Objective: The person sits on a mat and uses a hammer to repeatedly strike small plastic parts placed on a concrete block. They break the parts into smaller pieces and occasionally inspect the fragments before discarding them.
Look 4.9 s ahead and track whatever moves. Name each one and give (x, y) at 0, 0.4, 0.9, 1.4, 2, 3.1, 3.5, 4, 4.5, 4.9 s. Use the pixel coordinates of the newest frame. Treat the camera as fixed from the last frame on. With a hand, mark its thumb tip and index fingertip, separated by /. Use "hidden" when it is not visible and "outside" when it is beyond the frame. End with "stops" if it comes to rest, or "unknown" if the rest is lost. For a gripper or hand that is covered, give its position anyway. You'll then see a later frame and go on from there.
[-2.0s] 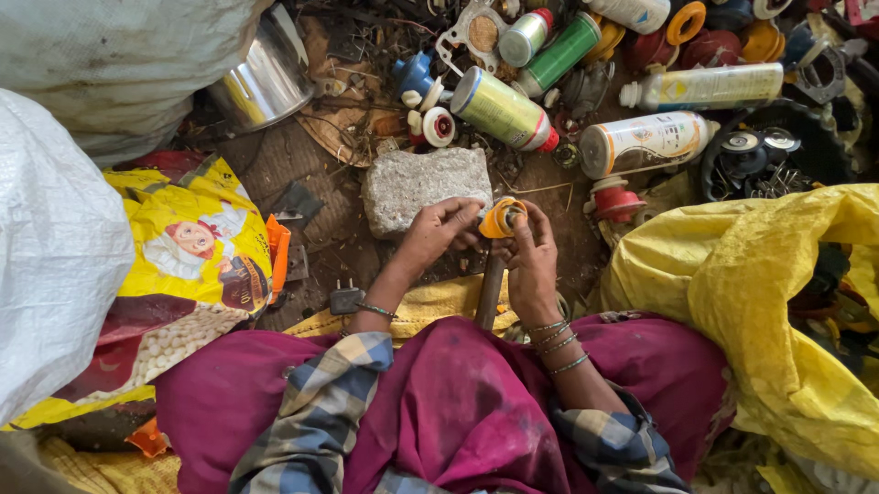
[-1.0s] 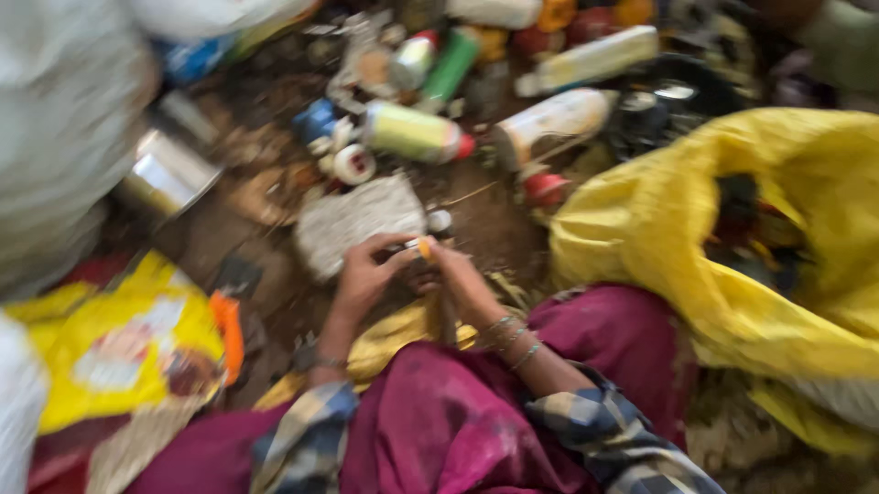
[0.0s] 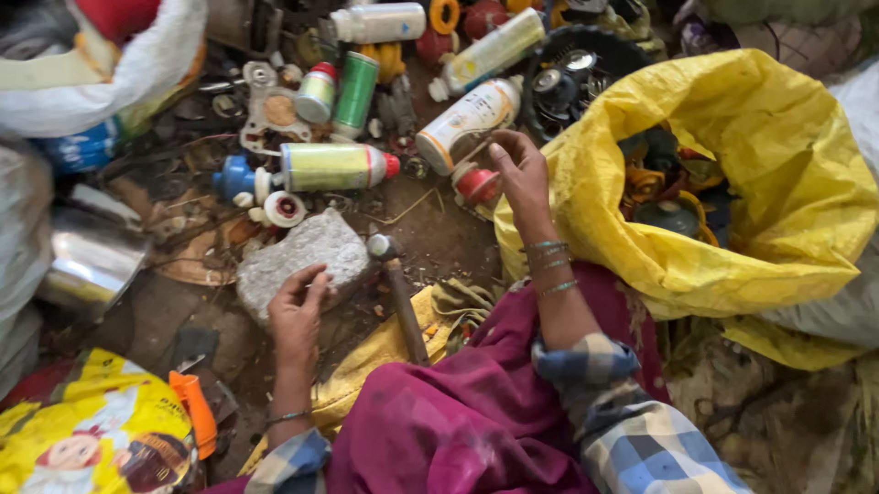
red plastic part with white end: (477, 184) (466, 182) (462, 188) (448, 190) (328, 284) (276, 276) (286, 272) (297, 264) (310, 265) (312, 263)
hammer with wooden handle: (401, 296) (401, 296) (401, 296) (401, 296) (401, 296) (394, 283) (400, 287) (389, 287) (379, 290) (393, 270)
left hand: (322, 280)/(321, 269) (327, 273)/(329, 262) (331, 271)/(333, 261) (334, 270)/(335, 261) (366, 289)/(311, 251) (264, 277)/(238, 270) (275, 278)/(256, 257) (326, 288)/(270, 258) (322, 299)/(288, 256) (319, 298)/(293, 256)
right hand: (495, 149)/(492, 139) (459, 199)/(477, 169) (463, 196)/(473, 164) (435, 196)/(464, 171) (333, 299)/(312, 255) (387, 294)/(396, 288) (389, 282)/(387, 287) (372, 295)/(377, 281) (361, 294)/(365, 282) (378, 282)/(378, 257)

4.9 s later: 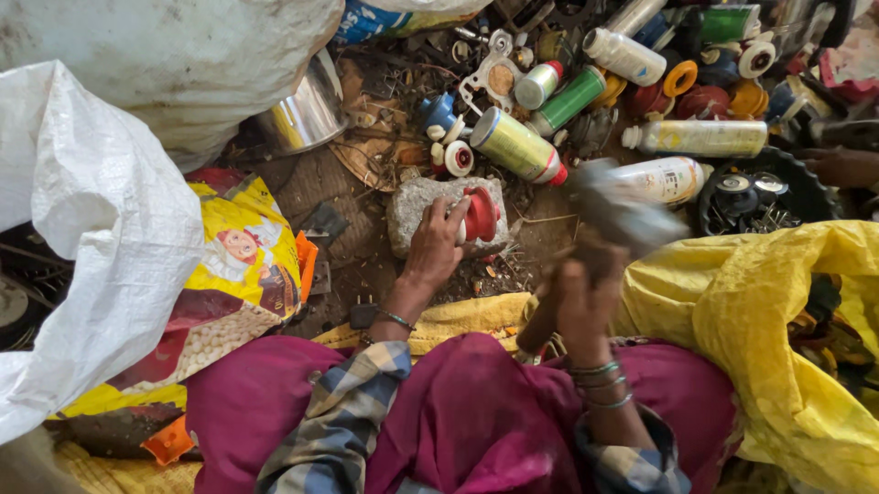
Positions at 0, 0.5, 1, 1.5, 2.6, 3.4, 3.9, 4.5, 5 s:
red plastic part with white end: (475, 215) (475, 217) (464, 224) (461, 219) (466, 214) (462, 230) (468, 224) (507, 215) (522, 232)
hammer with wooden handle: (584, 258) (559, 261) (541, 274) (591, 261) (564, 316) stops
red plastic disc cap: hidden hidden (529, 236) (529, 236) (529, 236) (765, 242) (845, 333) stops
rusty metal disc: hidden hidden hidden hidden hidden (426, 216) (433, 216) (497, 213) (513, 229)
left hand: (458, 247)/(467, 201) (468, 249)/(469, 203) (449, 247)/(461, 202) (448, 245)/(459, 187) (472, 243)/(463, 190) (464, 256)/(458, 208) (481, 249)/(462, 196) (529, 244)/(500, 188) (532, 260)/(519, 198)
right hand: (566, 260)/(574, 241) (543, 257)/(547, 243) (535, 256)/(539, 246) (584, 248)/(588, 245) (539, 246)/(565, 236) (797, 289)/(800, 276) (632, 240)/(628, 238) (542, 236)/(525, 222) (535, 244)/(524, 228)

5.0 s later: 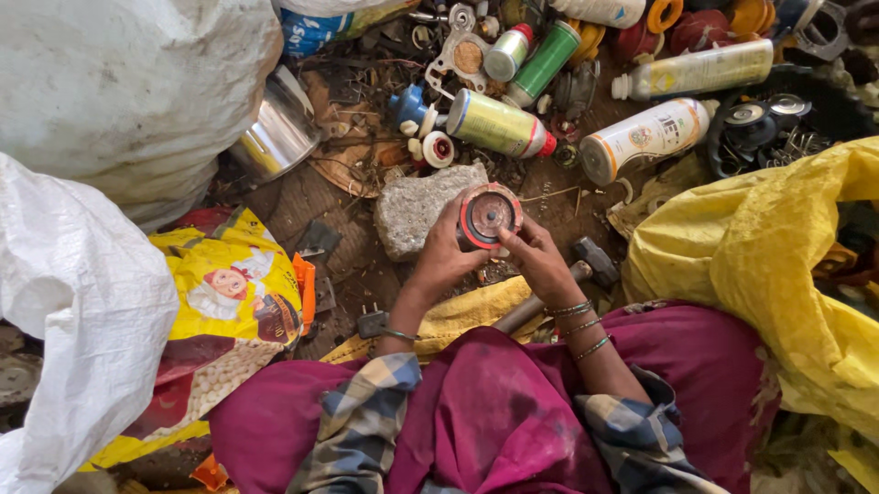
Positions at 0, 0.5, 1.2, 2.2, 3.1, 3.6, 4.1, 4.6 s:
red plastic part with white end: (488, 221) (475, 213) (425, 212) (412, 210) (420, 200) (422, 220) (413, 213) (447, 234)
rusty metal disc: (489, 215) (478, 202) (449, 195) (475, 218) (352, 366) (10, 392) stops
left hand: (500, 250)/(477, 187) (504, 241)/(459, 184) (443, 227)/(414, 182) (434, 215)/(410, 184) (446, 202)/(409, 172) (443, 244)/(405, 183) (438, 232)/(393, 180) (473, 252)/(440, 195)
right hand: (504, 231)/(494, 215) (524, 224)/(476, 218) (536, 227)/(529, 219) (463, 230)/(465, 201) (246, 429)/(225, 401) (420, 334)/(405, 317) (484, 230)/(484, 211) (456, 256)/(460, 216)

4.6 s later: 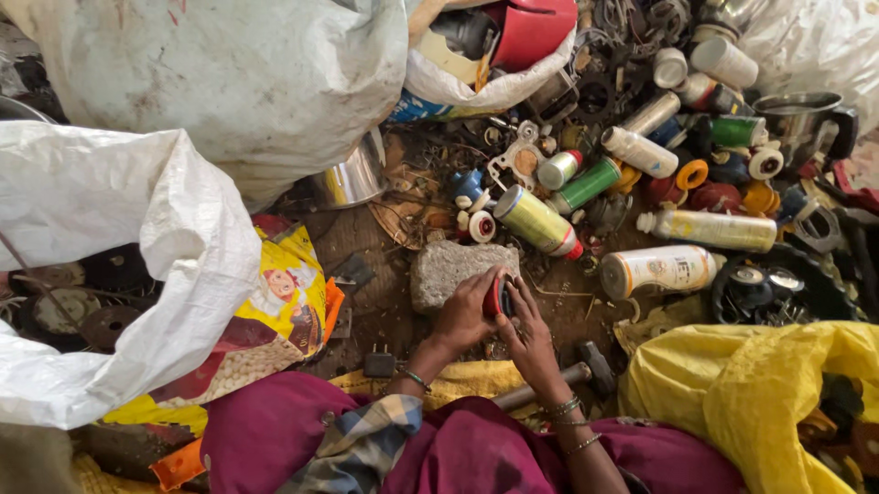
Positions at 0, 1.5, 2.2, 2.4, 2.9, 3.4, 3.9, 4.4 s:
red plastic part with white end: (496, 295) (525, 294) (475, 266) (484, 283) (486, 281) (485, 276) (479, 277) (476, 279)
hammer with wooden handle: (560, 381) (560, 381) (545, 381) (546, 376) (551, 371) (569, 354) (563, 353) (505, 332)
left hand: (514, 317)/(498, 260) (520, 322)/(538, 270) (486, 289)/(472, 242) (477, 299)/(481, 253) (468, 304)/(481, 253) (488, 300)/(479, 253) (461, 298)/(468, 250) (461, 302)/(468, 253)
right hand: (500, 316)/(510, 283) (531, 304)/(535, 275) (582, 339)/(590, 335) (561, 352)/(573, 352) (543, 362)/(547, 366) (582, 343)/(575, 343) (554, 340)/(559, 336) (492, 337)/(520, 296)

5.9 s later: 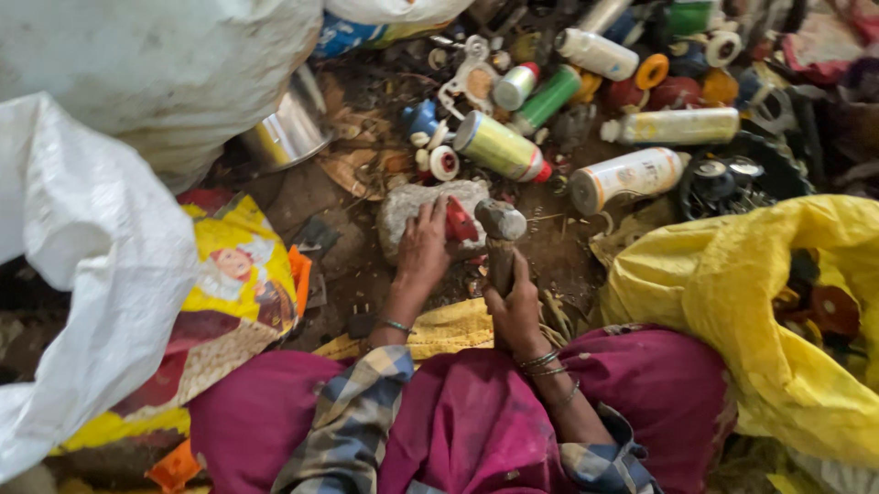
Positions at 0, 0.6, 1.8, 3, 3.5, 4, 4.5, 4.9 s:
hammer with wooden handle: (501, 263) (511, 263) (506, 268) (529, 286) (517, 262) (551, 291) (517, 298) (517, 298)
left hand: (458, 247)/(442, 193) (457, 244)/(452, 189) (443, 239)/(445, 198) (436, 241)/(441, 202) (433, 237)/(441, 203) (437, 240)/(439, 187) stops
right hand: (488, 283)/(513, 249) (497, 282)/(524, 250) (490, 285)/(514, 256) (497, 287)/(504, 275) (501, 269)/(518, 246) (550, 269)/(550, 269) (539, 238)/(545, 221) (516, 204)/(523, 201)

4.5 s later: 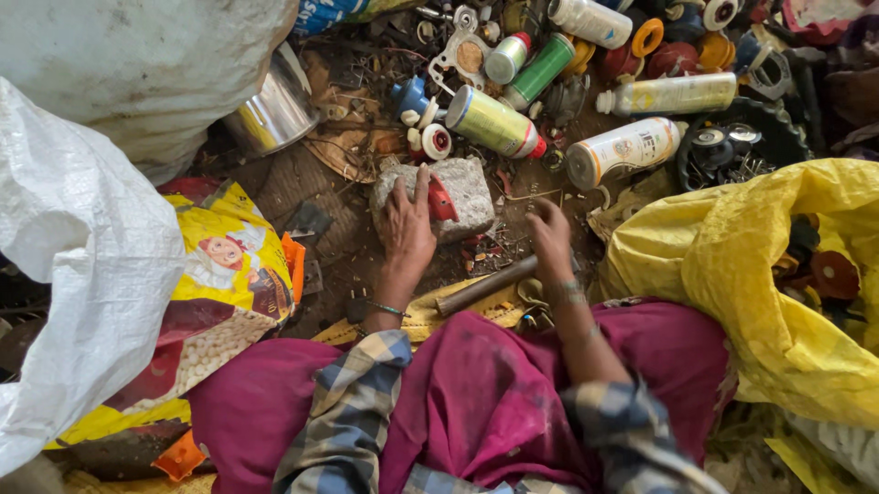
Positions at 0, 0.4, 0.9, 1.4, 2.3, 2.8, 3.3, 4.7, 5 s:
left hand: (428, 228)/(421, 165) (426, 225)/(418, 165) (434, 242)/(421, 173) (429, 293)/(414, 263) (472, 353)/(454, 348) (458, 347)/(439, 337) (454, 348)/(440, 335) (451, 338)/(447, 335) (455, 333)/(452, 333)
right hand: (529, 216)/(535, 199) (506, 182)/(512, 180) (579, 197)/(580, 190) (578, 212)/(575, 225) (510, 241)/(508, 240) (482, 257)/(486, 251) (474, 256)/(478, 252) (561, 270)/(544, 256) (462, 273)/(454, 259)

